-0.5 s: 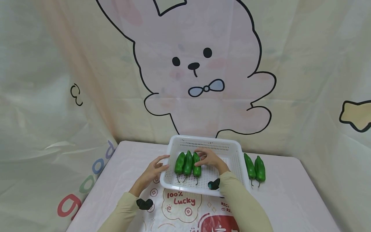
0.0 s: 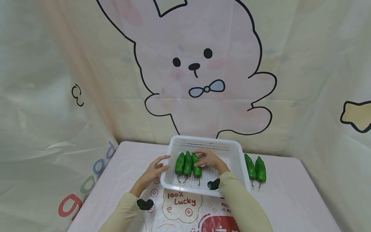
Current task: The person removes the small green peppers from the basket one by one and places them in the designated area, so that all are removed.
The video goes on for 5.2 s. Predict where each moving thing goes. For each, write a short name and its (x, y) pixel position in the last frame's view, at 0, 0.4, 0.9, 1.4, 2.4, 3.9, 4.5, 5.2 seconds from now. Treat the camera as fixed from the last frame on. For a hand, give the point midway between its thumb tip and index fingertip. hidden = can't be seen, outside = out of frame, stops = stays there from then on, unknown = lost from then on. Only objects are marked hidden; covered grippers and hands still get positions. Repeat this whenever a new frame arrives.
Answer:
small green pepper: (197, 166) (197, 166) (197, 163) (198, 160) (207, 152) (229, 150) (245, 155) (262, 162)
right hand: (196, 160) (197, 160) (198, 157) (199, 153) (209, 146) (234, 142) (250, 148) (267, 156)

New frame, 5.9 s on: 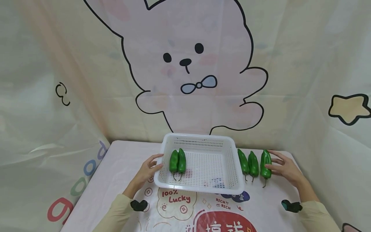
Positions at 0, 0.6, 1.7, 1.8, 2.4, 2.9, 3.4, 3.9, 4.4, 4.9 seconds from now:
right hand: (271, 159) (270, 161) (270, 163) (272, 164) (267, 155) (246, 144) (225, 139) (207, 140) (196, 143) (189, 147)

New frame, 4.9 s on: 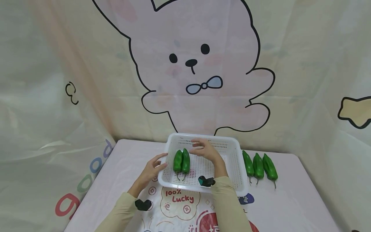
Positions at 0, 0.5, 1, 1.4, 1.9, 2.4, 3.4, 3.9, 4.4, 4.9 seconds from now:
small green pepper: (186, 161) (186, 161) (186, 161) (186, 161) (186, 161) (186, 159) (191, 152) (195, 148) (200, 146) (210, 146)
right hand: (193, 147) (190, 152) (188, 155) (186, 156) (186, 156) (187, 153) (193, 144) (198, 142) (203, 139) (214, 138)

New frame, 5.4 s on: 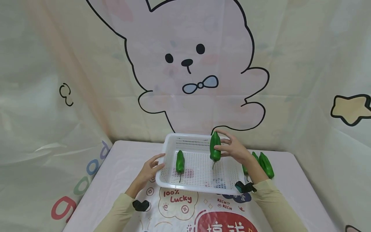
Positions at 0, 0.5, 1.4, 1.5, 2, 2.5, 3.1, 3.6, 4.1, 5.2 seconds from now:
small green pepper: (215, 147) (224, 151) (248, 161) (249, 162) (259, 160) (270, 162) (279, 163) (278, 164) (276, 164) (275, 164)
right hand: (219, 139) (229, 144) (254, 153) (255, 154) (266, 159) (277, 161) (287, 161) (284, 162) stops

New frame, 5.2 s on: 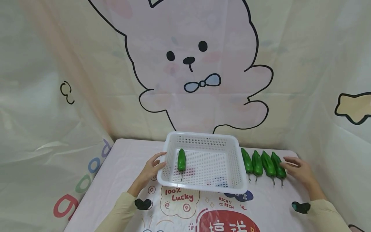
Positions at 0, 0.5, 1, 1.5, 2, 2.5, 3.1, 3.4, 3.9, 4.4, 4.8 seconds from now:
right hand: (286, 162) (283, 156) (266, 150) (251, 144) (236, 139) (223, 137) (208, 138) (203, 140) (193, 145) (186, 149) (183, 153)

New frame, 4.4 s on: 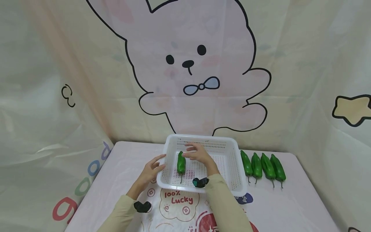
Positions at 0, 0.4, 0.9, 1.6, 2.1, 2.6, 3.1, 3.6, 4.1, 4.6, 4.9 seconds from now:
small green pepper: (181, 162) (181, 162) (181, 162) (181, 162) (179, 160) (179, 157) (181, 153) (186, 148) (194, 145) (199, 146) (207, 145)
right hand: (186, 151) (183, 155) (181, 157) (180, 158) (179, 155) (181, 152) (184, 148) (190, 142) (196, 139) (202, 140) (210, 139)

